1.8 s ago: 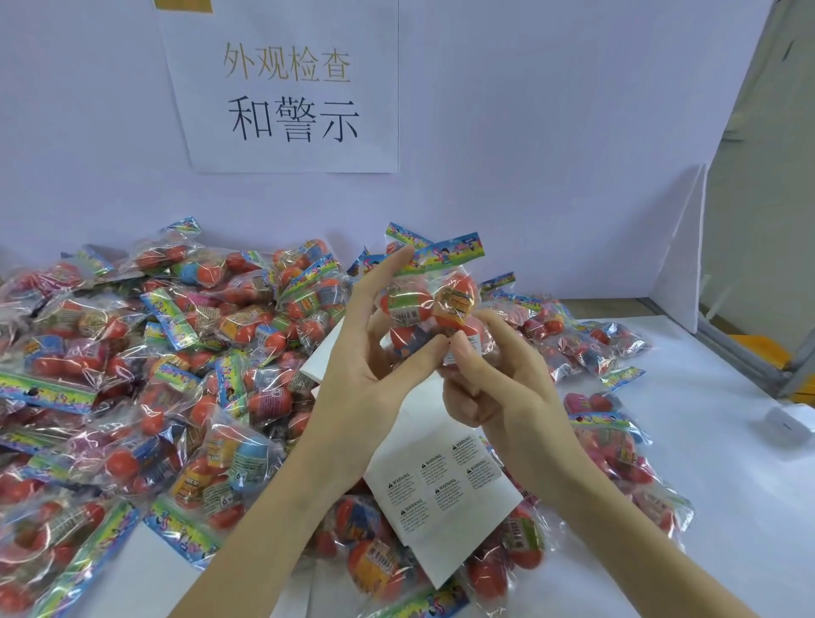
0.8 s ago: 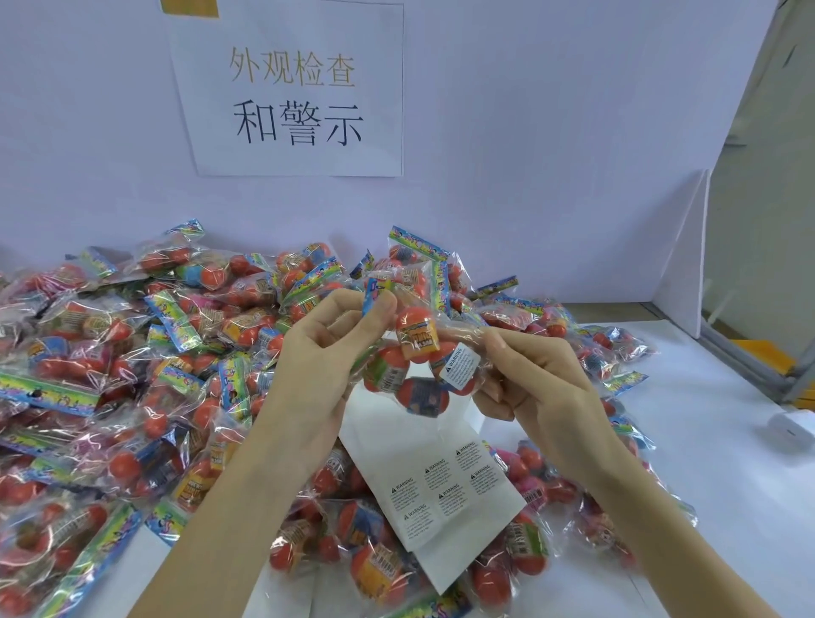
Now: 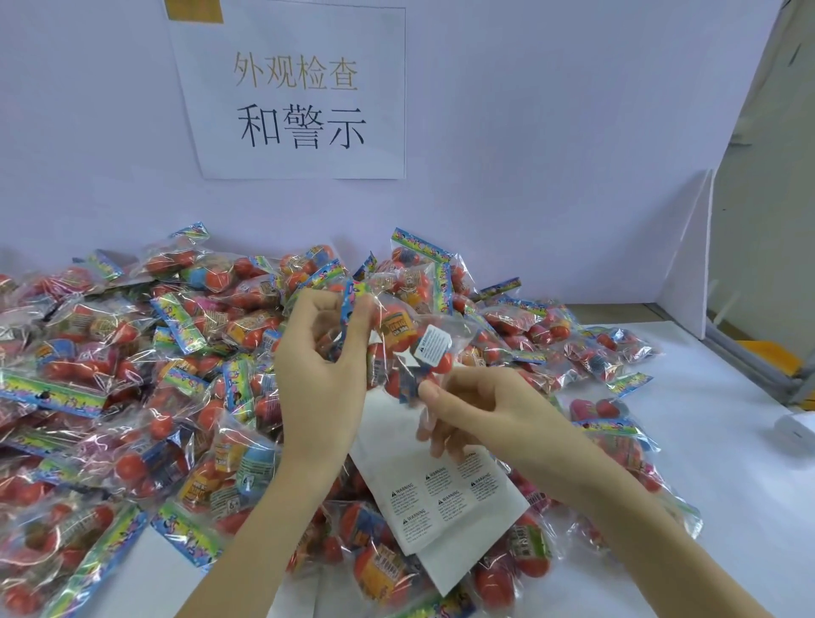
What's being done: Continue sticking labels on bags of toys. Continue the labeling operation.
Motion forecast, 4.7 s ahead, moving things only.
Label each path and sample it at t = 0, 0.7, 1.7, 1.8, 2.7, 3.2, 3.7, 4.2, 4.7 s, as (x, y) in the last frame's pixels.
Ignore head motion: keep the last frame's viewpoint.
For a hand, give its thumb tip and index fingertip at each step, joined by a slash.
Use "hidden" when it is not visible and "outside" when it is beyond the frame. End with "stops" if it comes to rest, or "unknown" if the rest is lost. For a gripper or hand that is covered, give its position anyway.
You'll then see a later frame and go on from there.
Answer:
clear bag of red toy eggs: (405, 347) (565, 230) hidden hidden hidden hidden hidden hidden hidden
clear bag of red toy eggs: hidden hidden (514, 367) (514, 367) (480, 344) (417, 333) (438, 356) (439, 371) (401, 337)
left hand: (364, 296)/(358, 320) (337, 287)/(374, 304) (419, 336)/(425, 379) (420, 336)/(426, 379) (476, 380)/(447, 318) (401, 310)/(406, 333) (397, 317)/(401, 323) (398, 322)/(394, 353) (350, 294)/(347, 337)
right hand: (420, 381)/(416, 411) (574, 280)/(523, 275) (513, 401)/(502, 347) (509, 405)/(501, 358) (516, 322)/(503, 323) (492, 347)/(465, 347) (456, 376)/(457, 354) (487, 341)/(465, 376) (555, 283)/(489, 295)

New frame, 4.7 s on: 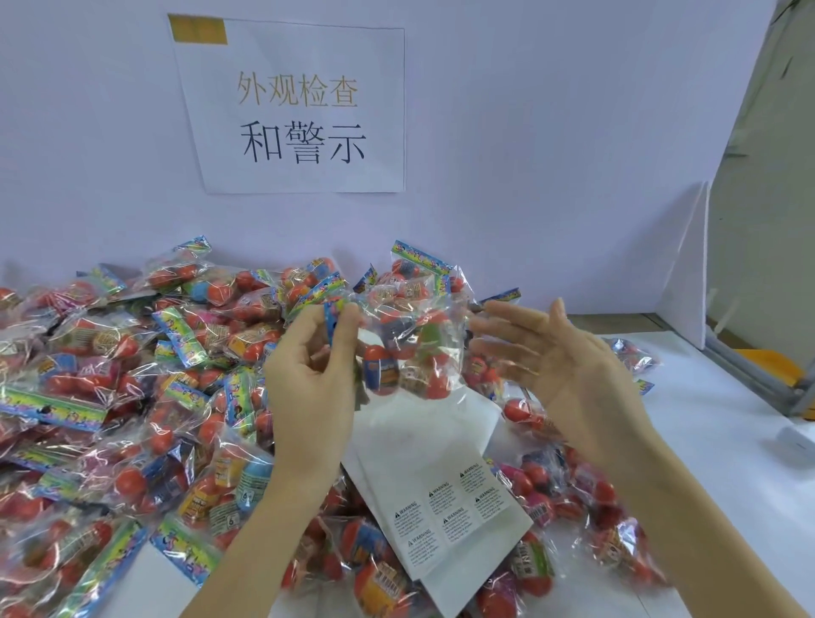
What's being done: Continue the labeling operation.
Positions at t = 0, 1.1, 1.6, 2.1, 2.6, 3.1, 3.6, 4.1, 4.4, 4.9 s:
clear bag of red toy eggs: (401, 350) (433, 323) (445, 332) (410, 322) (439, 315) (457, 338) (459, 369) (468, 384) (431, 350) (425, 360)
left hand: (350, 309)/(347, 351) (433, 347)/(405, 319) (420, 343)/(392, 301) (420, 344)/(371, 280) (406, 344)/(407, 314) (413, 342)/(429, 317) (416, 342)/(416, 350) (428, 359)/(435, 362) (398, 346)/(396, 353) (407, 337)/(393, 333)
right hand: (553, 297)/(488, 308) (486, 349)/(469, 337) (508, 336)/(500, 312) (476, 339)/(475, 309) (479, 353)/(480, 370) (482, 346)/(453, 340) (497, 337)/(473, 333) (494, 329)/(475, 329) (446, 384)/(457, 348) (471, 345)/(460, 346)

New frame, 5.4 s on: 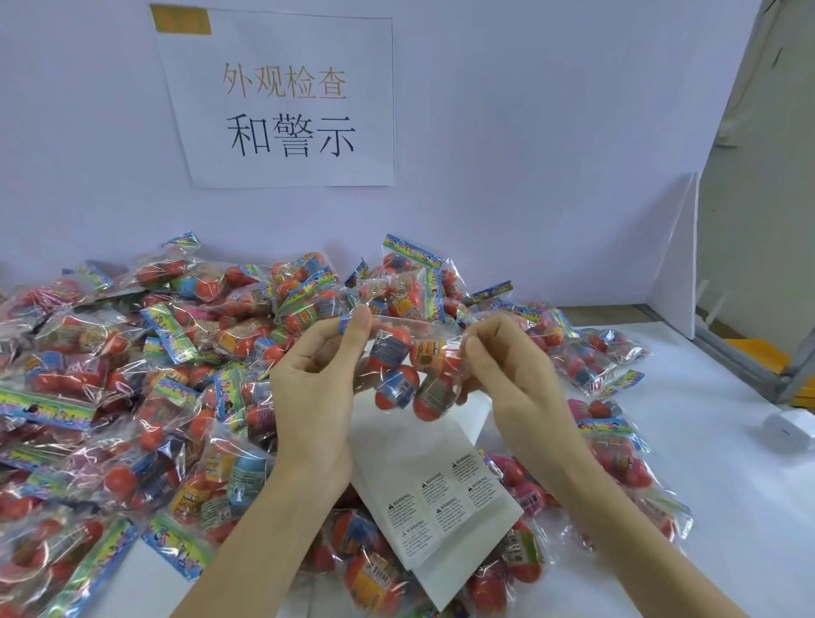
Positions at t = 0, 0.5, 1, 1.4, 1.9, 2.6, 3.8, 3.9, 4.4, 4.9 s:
clear bag of red toy eggs: (411, 367) (410, 336) (388, 351) (376, 347) (370, 348) (371, 357) (407, 336) stops
white sheet of warning labels: (419, 470) (419, 470) (421, 462) (416, 434) (406, 438) (398, 439) (417, 468) stops
small white warning sticker: (465, 469) (465, 469) (460, 433) (457, 407) (449, 412) (437, 413) (445, 356) (443, 357) (442, 356) (436, 355)
left hand: (367, 312)/(379, 324) (410, 314)/(367, 279) (356, 327)/(393, 323) (404, 359)/(437, 350) (385, 357)/(413, 344) (378, 358)/(408, 349) (417, 379)/(435, 309) (412, 379)/(435, 309) (421, 358)/(433, 312) (430, 357)/(424, 300)
right hand: (468, 346)/(463, 362) (466, 343)/(454, 366) (445, 452)/(432, 374) (449, 401)/(449, 375) (455, 418)/(443, 394) (446, 405)/(435, 396) (461, 346)/(454, 345) (458, 347)/(452, 345) (456, 344)/(453, 346) (444, 349)/(459, 321)

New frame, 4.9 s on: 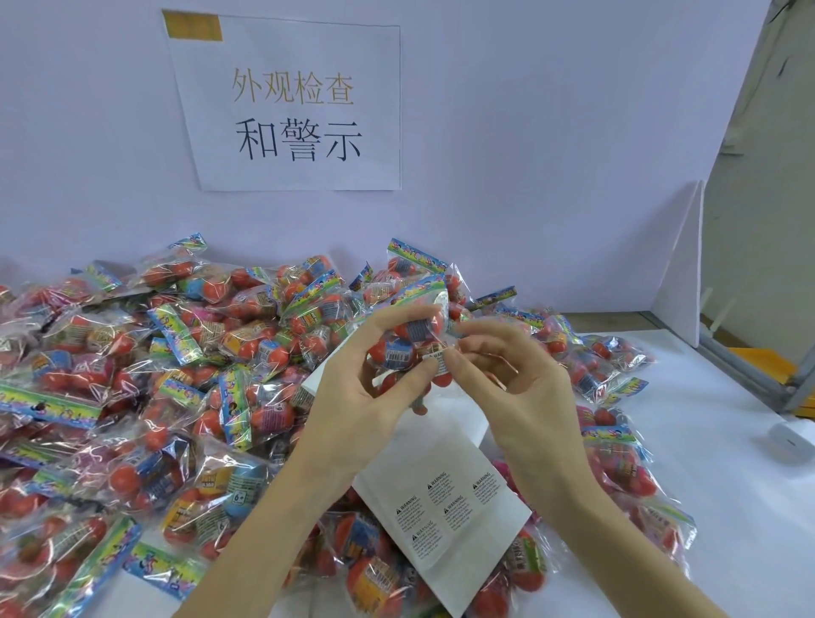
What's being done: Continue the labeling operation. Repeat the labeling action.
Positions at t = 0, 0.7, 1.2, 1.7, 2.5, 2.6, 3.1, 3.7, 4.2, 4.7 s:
clear bag of red toy eggs: (410, 338) (415, 329) (429, 325) (422, 336) (448, 318) (652, 198) hidden hidden hidden hidden
clear bag of red toy eggs: hidden hidden hidden hidden (530, 416) (530, 416) (530, 416) (491, 346) (447, 392) (436, 351)
left hand: (434, 362)/(429, 305) (430, 355)/(425, 325) (429, 340)/(429, 325) (409, 325)/(382, 307) (363, 302)/(364, 299) (348, 297)/(364, 311) (394, 323)/(410, 365) (431, 366)/(424, 348) (426, 354)/(435, 355) (403, 348)/(409, 352)
right hand: (448, 354)/(463, 326) (456, 356)/(447, 349) (468, 343)/(453, 341) (461, 349)/(454, 351) (479, 339)/(475, 359) (636, 275)/(566, 248) (504, 374)/(509, 364) (507, 344)/(507, 329) (472, 342)/(456, 372) (479, 339)/(459, 344)

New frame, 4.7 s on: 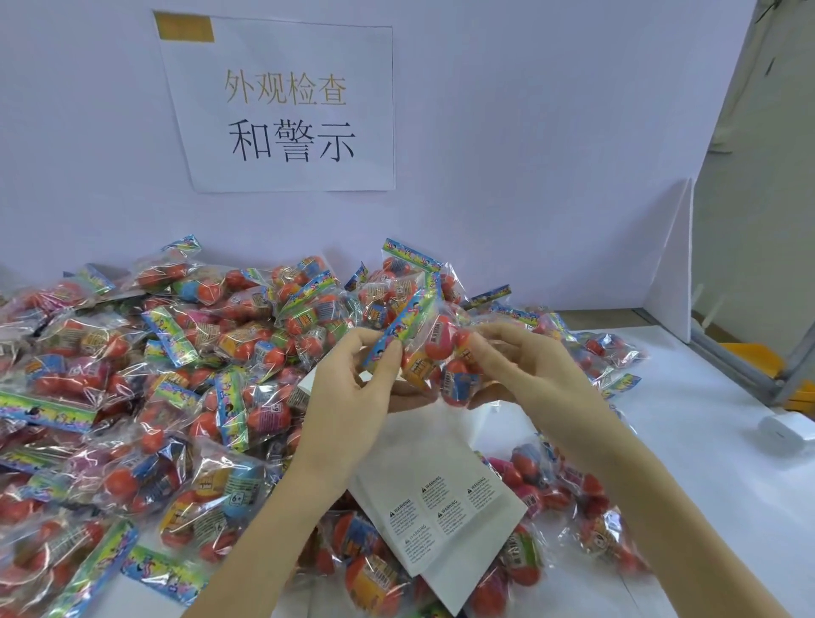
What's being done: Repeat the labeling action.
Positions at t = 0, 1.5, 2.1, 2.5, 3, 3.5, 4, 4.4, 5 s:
clear bag of red toy eggs: (430, 349) (431, 380) (428, 361) (462, 405) (446, 387) (432, 345) (451, 396) (466, 382) (465, 390)
left hand: (398, 347)/(404, 351) (388, 320)/(377, 350) (367, 321)/(361, 352) (423, 328)/(432, 338) (405, 338)/(414, 342) (380, 333)/(375, 329) (413, 343)/(415, 347) (418, 346)/(423, 336) (425, 356)/(435, 354)
right hand: (473, 337)/(454, 343) (473, 321)/(459, 354) (498, 292)/(453, 332) (459, 360)/(447, 374) (490, 327)/(469, 361) (455, 361)/(454, 342) (471, 344)/(466, 379) (501, 318)/(484, 346) (505, 321)/(484, 333)

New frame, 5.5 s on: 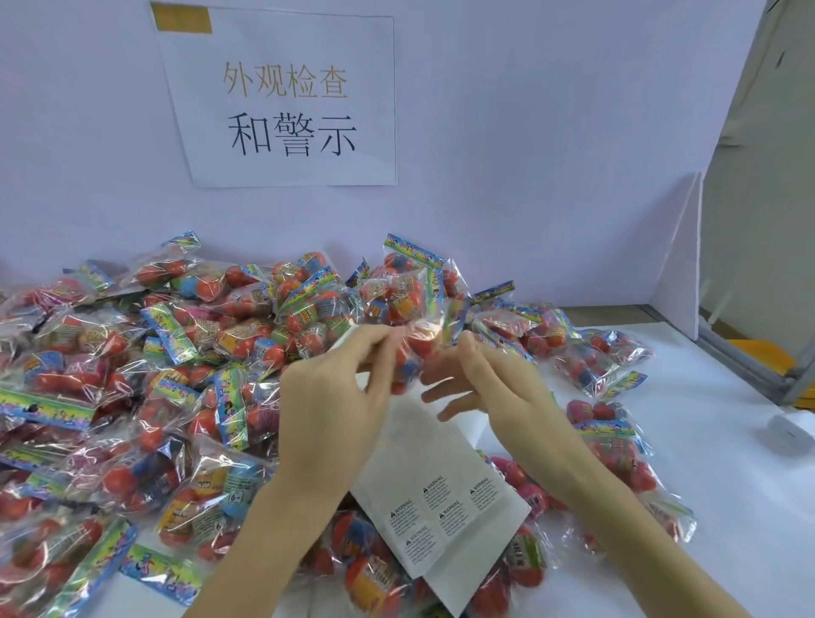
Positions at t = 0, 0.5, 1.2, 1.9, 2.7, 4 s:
clear bag of red toy eggs: (420, 344) (430, 325) (431, 321) (391, 334) (372, 350) (404, 341)
white sheet of warning labels: (418, 474) (418, 474) (418, 474) (418, 474) (414, 475) (423, 427)
left hand: (394, 333)/(396, 331) (423, 323)/(393, 307) (431, 335)/(422, 307) (407, 324)/(425, 344) (376, 332)/(396, 332) (442, 398)/(437, 381)
right hand: (460, 335)/(426, 369) (463, 342)/(443, 352) (481, 324)/(451, 355) (415, 385)/(419, 341) (453, 517)/(427, 392) (448, 381)/(444, 381)

